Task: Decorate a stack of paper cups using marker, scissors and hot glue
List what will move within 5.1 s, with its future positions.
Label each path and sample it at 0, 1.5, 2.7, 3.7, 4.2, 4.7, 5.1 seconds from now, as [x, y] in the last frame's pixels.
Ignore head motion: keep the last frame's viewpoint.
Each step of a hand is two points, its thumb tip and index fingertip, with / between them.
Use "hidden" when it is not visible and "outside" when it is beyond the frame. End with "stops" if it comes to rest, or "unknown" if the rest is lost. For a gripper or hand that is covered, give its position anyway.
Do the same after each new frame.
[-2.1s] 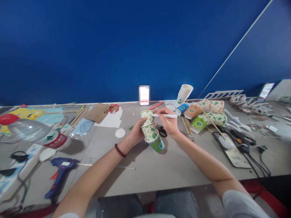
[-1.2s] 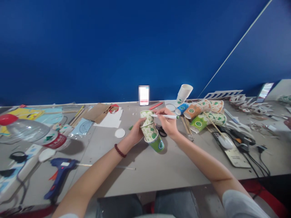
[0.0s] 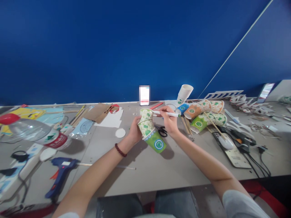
left hand: [142, 116]/[151, 117] [146, 116]/[152, 118] [145, 116]/[152, 118] [145, 116]/[152, 117] [146, 117]/[151, 118] [150, 119]/[154, 121] [148, 117]/[152, 120]

